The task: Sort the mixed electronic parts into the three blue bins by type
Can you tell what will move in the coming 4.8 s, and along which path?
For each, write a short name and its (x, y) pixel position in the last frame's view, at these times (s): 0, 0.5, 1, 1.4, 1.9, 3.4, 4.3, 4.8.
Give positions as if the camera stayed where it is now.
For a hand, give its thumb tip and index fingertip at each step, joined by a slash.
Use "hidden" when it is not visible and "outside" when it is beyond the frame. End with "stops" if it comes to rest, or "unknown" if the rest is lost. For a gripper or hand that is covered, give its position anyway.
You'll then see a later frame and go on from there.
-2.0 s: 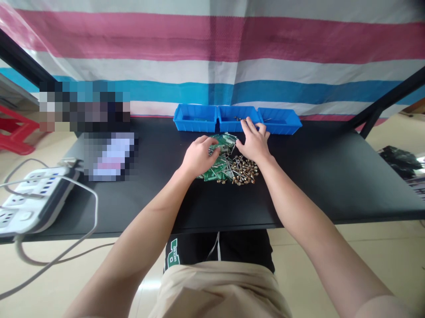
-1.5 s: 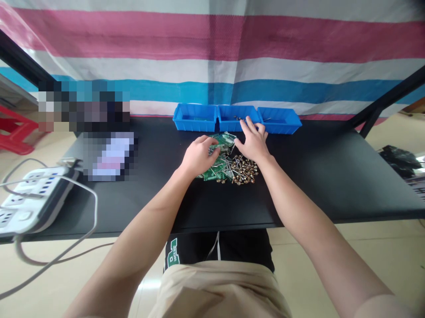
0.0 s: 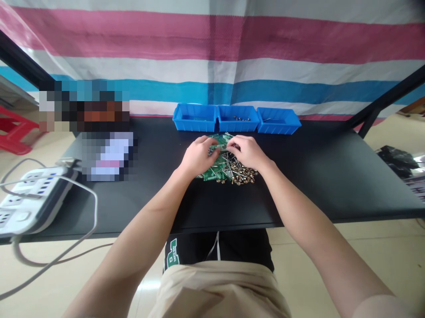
metal screw with brass head: (226, 148) (225, 145) (223, 146) (221, 142) (217, 143) hidden hidden hidden
right hand: (228, 148)/(227, 151) (222, 141)/(226, 145) (221, 142)/(227, 147) (221, 145)/(218, 142) (219, 153)/(214, 143) (224, 154)/(224, 148) (228, 154)/(223, 154) (226, 149)/(221, 151)

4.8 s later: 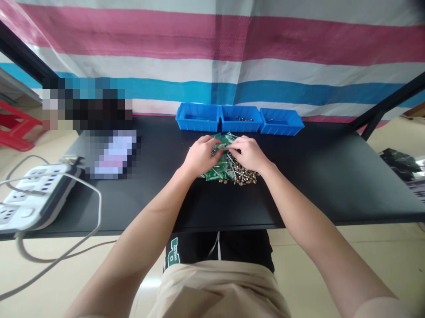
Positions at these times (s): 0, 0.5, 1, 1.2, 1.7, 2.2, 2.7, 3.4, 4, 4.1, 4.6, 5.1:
metal screw with brass head: (228, 148) (225, 145) (221, 147) (220, 148) (226, 136) (239, 120) hidden hidden hidden hidden hidden hidden
left hand: (221, 149)/(223, 144) (226, 151)/(227, 147) (220, 148)/(217, 153) (218, 148)/(216, 154) (221, 147)/(217, 147) (220, 148)/(218, 147) (221, 149)/(219, 148) (223, 153)/(221, 148) (215, 148)/(221, 145) (211, 147)/(218, 142) (216, 149)/(220, 145) (213, 138)/(215, 135)
right hand: (229, 149)/(223, 151) (225, 146)/(224, 146) (222, 155)/(214, 147) (220, 156)/(213, 148) (225, 149)/(220, 135) (232, 144)/(238, 119) (234, 141)/(243, 118) (234, 141)/(236, 128) (232, 151)/(231, 145) (232, 151)/(229, 139) (231, 151)/(230, 146) (227, 152)/(230, 148)

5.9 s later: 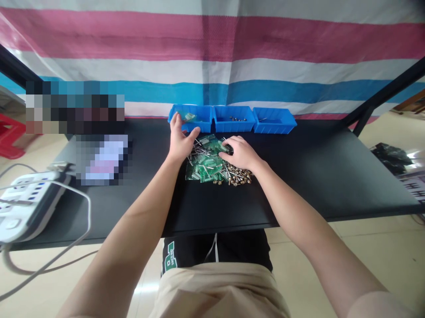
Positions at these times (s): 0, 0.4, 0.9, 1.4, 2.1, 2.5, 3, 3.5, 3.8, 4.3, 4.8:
small bag of green parts: (218, 145) (218, 145) (218, 145) (223, 138) (221, 138) (222, 132) (194, 114) (199, 119) stops
left hand: (199, 127)/(182, 110) (203, 134)/(196, 121) (210, 143)/(209, 129) (213, 147)/(213, 141) (214, 139)/(212, 136) (213, 141)/(219, 137) (200, 131)/(197, 117) (208, 136)/(203, 119) (210, 140)/(209, 128) (205, 146)/(209, 141) (218, 154)/(213, 139)
right hand: (220, 154)/(221, 148) (220, 154)/(221, 148) (223, 150)/(225, 150) (230, 134)/(231, 139) (231, 130)/(232, 136) (229, 132)/(232, 130) (221, 152)/(222, 147) (220, 153)/(222, 148) (220, 153)/(221, 147) (229, 146)/(223, 143) (227, 147)/(222, 138)

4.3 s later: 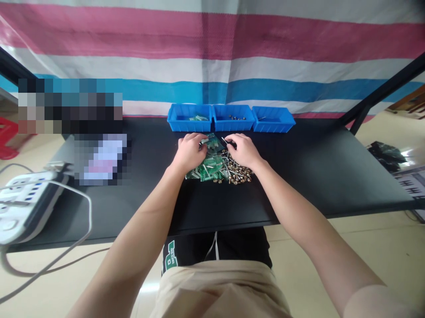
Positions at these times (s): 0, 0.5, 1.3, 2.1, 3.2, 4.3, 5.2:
small bag of green parts: (212, 142) (212, 142) (214, 145) (220, 141) (222, 136) (190, 118) (190, 118)
left hand: (204, 145)/(209, 140) (218, 153)/(212, 138) (210, 145)/(211, 144) (214, 139)/(217, 140) (215, 144)/(219, 139) (190, 122)/(177, 105) (192, 129)/(181, 115)
right hand: (228, 145)/(223, 141) (226, 146)/(221, 137) (223, 150)/(219, 143) (220, 145)/(218, 146) (229, 133)/(228, 134) (227, 134)/(226, 139) (220, 151)/(220, 141)

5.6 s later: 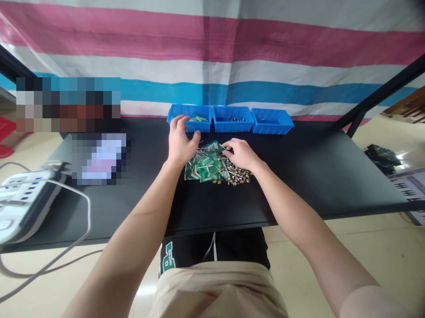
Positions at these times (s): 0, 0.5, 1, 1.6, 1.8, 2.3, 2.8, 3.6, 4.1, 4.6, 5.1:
metal screw with brass head: (222, 146) (223, 145) (224, 140) (222, 141) (220, 143) (218, 141) (234, 121) hidden hidden hidden hidden
left hand: (198, 133)/(191, 118) (213, 145)/(216, 136) (219, 150)/(222, 142) (221, 149)/(220, 151) (219, 145)/(218, 146) (216, 143)/(216, 144) (214, 143)/(214, 138) (214, 146)/(214, 141) stops
right hand: (224, 151)/(220, 149) (225, 150)/(220, 148) (225, 139)/(221, 140) (220, 141)/(222, 140) (220, 141)/(221, 141) (219, 145)/(216, 141) (232, 140)/(232, 120) (230, 139)/(239, 120) (220, 155)/(221, 148) (222, 152)/(220, 153) (226, 151)/(224, 150)

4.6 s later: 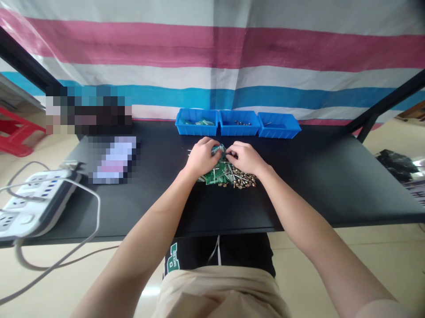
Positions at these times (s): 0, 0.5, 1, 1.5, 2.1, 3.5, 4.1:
thin silver pin: hidden hidden hidden (231, 155) (227, 146) (225, 148) (271, 123)
right hand: (228, 155)/(226, 156) (232, 154)/(230, 153) (235, 154)/(234, 153) (235, 154)/(233, 151) (230, 146)/(227, 147) (229, 147)/(229, 151) (274, 127)/(272, 130)

